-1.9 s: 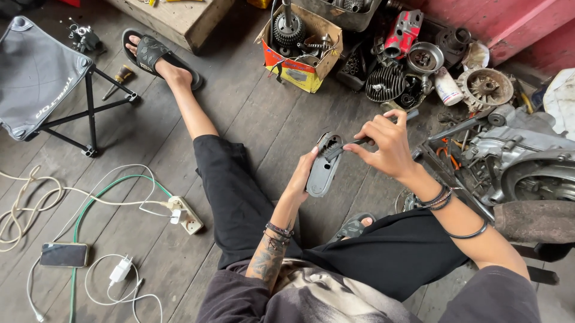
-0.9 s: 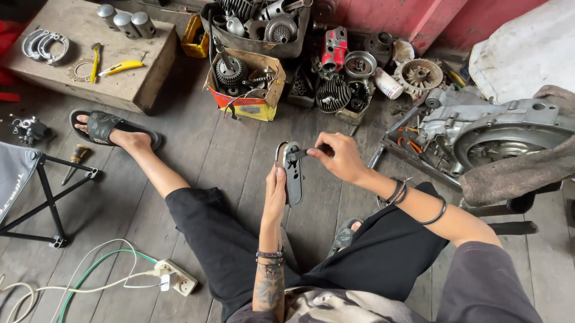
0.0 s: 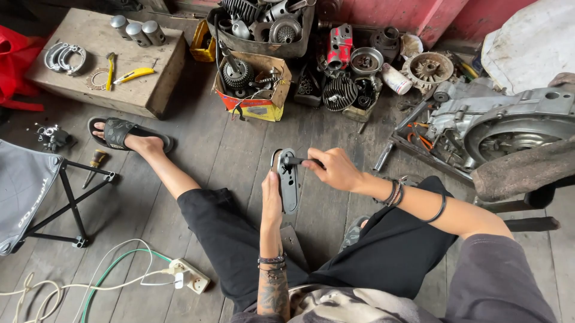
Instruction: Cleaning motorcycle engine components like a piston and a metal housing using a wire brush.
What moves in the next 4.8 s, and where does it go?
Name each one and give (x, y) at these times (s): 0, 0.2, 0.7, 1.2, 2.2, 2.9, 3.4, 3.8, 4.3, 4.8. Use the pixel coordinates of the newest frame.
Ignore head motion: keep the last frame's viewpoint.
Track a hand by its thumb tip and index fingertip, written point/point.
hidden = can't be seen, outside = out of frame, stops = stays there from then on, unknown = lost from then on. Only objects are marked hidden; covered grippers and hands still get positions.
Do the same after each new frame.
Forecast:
oval grey metal filter housing: (286, 181) (270, 176) (274, 182) (269, 180) (281, 184) (282, 185) (284, 191) (269, 178) (299, 185) (292, 186)
dark-handled wire brush: (310, 162) (304, 188) (306, 183) (304, 191) (311, 181) (307, 209) (313, 174) (308, 158) (324, 165) (322, 151)
left hand: (269, 174)/(284, 172) (254, 168)/(263, 167) (253, 170)/(274, 156) (249, 169)/(266, 157) (275, 168)/(272, 151) (274, 171)/(275, 151) (282, 169)/(278, 170) (256, 168)/(269, 161) (293, 166)/(294, 161) (288, 164)/(293, 159)
right hand: (302, 166)/(316, 169) (299, 187)/(306, 184) (298, 185)/(299, 184) (300, 189)/(294, 184) (304, 183)/(318, 181) (299, 210)/(312, 205) (304, 176)/(317, 176) (309, 160)/(300, 159) (307, 177)/(319, 167) (303, 171)/(318, 157)

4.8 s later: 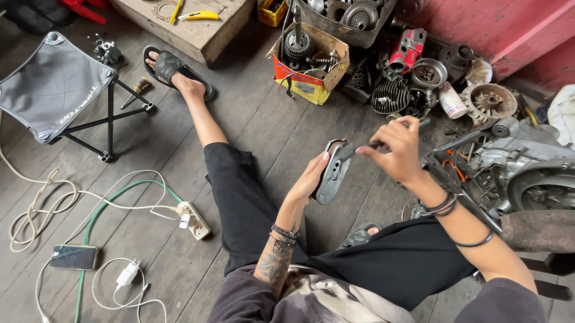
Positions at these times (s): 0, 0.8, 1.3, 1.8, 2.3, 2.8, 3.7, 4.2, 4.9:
oval grey metal filter housing: (332, 171) (331, 165) (333, 169) (335, 164) (331, 171) (321, 171) (321, 151) (321, 159) (320, 159)
dark-handled wire brush: (374, 145) (345, 181) (373, 150) (357, 169) (375, 143) (364, 161) (356, 166) (363, 152) (360, 151)
left hand: (337, 148)/(340, 145) (335, 141)/(337, 136) (328, 147)/(335, 135) (331, 147)/(339, 137) (331, 150)/(340, 145) (319, 152)/(318, 155) (321, 128)/(326, 130) (317, 139)/(320, 144) (323, 131)/(321, 135)
right hand: (348, 160)/(367, 151) (331, 186)/(348, 175) (347, 164)/(366, 156) (339, 173)/(359, 164) (352, 151)/(375, 148) (344, 165)/(365, 160) (338, 169)/(359, 163) (340, 159)/(360, 154) (340, 156)/(360, 158)

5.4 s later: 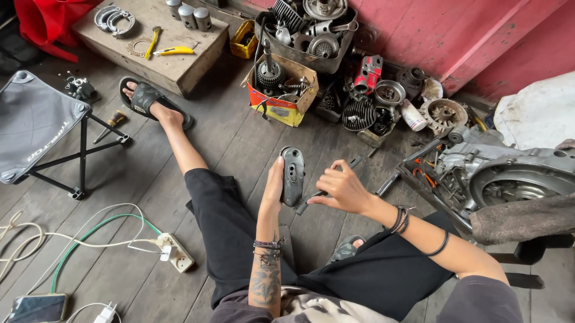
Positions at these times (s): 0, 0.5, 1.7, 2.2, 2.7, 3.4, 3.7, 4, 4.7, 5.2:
oval grey metal filter housing: (292, 177) (307, 185) (305, 180) (294, 171) (301, 169) (317, 162) (310, 166) (319, 170) stops
dark-handled wire brush: (327, 189) (343, 160) (332, 187) (329, 166) (329, 186) (347, 142) (348, 150) (337, 173) (338, 170) (355, 150)
left hand: (288, 152)/(288, 154) (308, 156)/(305, 158) (298, 158)/(299, 159) (274, 158)/(290, 155) (279, 161)/(293, 162) (311, 168)/(312, 150) (301, 153)/(305, 155) (304, 161)/(317, 165) stops
right hand: (309, 196)/(326, 188) (321, 173)/(340, 169) (314, 195)/(332, 187) (316, 185)/(319, 161) (316, 180)/(314, 165) (333, 151)/(339, 135) (334, 153)/(344, 151) (321, 180)/(333, 172) (320, 180)/(337, 171) (331, 161)/(349, 154)

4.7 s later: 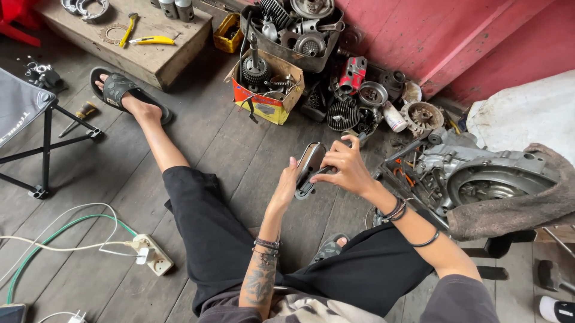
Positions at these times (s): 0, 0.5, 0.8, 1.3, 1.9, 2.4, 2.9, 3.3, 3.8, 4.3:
oval grey metal filter housing: (309, 167) (307, 169) (310, 166) (307, 174) (303, 166) (300, 164) (291, 156) (302, 161) (293, 179) (288, 189)
dark-handled wire brush: (327, 169) (344, 149) (327, 168) (344, 149) (326, 171) (322, 163) (309, 170) (325, 157) (311, 174) (319, 172)
left hand: (290, 159)/(310, 161) (290, 157)/(307, 162) (294, 156)/(315, 165) (300, 155)/(309, 162) (299, 160)/(301, 154) (290, 162)/(297, 153) (276, 159)/(285, 146) (288, 164)/(295, 149) (284, 169)/(288, 159) (274, 174)/(290, 172)
right hand: (309, 178)/(326, 169) (320, 160)/(337, 153) (309, 179)/(326, 169) (320, 159)/(339, 153) (306, 180)/(326, 169) (312, 164)/(324, 171) (315, 167)/(326, 188) (325, 161)/(336, 184) (315, 174)/(327, 196) (320, 171)/(336, 193)

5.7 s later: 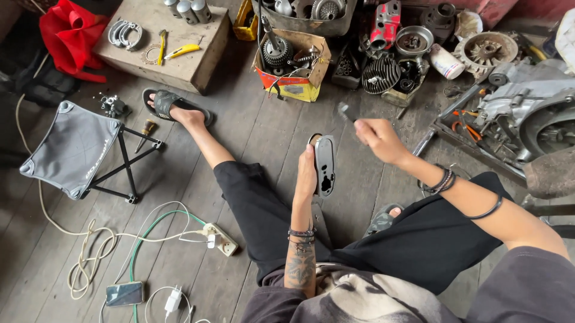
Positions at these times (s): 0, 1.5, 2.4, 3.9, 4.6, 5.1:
oval grey metal filter housing: (323, 165) (417, 130) (454, 148) (383, 120) (372, 127) (339, 126)
dark-handled wire brush: (356, 122) (466, 128) (440, 218) (408, 140) (419, 140) (379, 124)
left hand: (305, 148)/(328, 156) (441, 91)/(429, 120) (499, 98)/(493, 144) (396, 79)/(411, 108) (368, 91)/(386, 113) (346, 74)/(355, 98)
right hand: (357, 119)/(369, 143) (457, 135)/(460, 149) (448, 212)/(449, 221) (412, 134)/(422, 134) (406, 141)/(421, 139) (373, 126)/(382, 123)

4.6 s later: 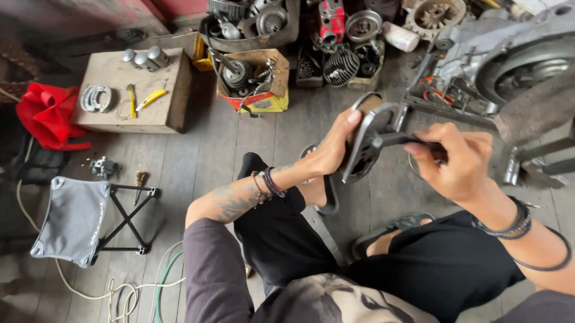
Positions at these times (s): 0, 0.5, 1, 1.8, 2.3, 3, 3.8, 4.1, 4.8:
oval grey metal filter housing: (368, 139) (338, 141) (295, 142) (298, 162) (301, 153) (312, 146) (326, 152) (323, 151) (319, 138)
dark-handled wire brush: (417, 141) (375, 134) (325, 135) (327, 128) (320, 158) (337, 154) (349, 148) stops
left hand: (355, 109)/(378, 121) (330, 96)/(344, 107) (278, 126)/(301, 134) (287, 123)/(308, 138) (294, 122)/(309, 131) (306, 119)/(324, 126) (325, 117)/(340, 134) (325, 117)/(341, 140) (311, 103)/(333, 113)
right hand: (404, 144)/(418, 141) (369, 138)/(377, 132) (327, 140)/(317, 137) (332, 136)/(328, 141) (326, 153)/(324, 157) (356, 154)/(340, 148) (350, 152)/(343, 148) (355, 152)/(348, 150) (354, 146)/(349, 143)

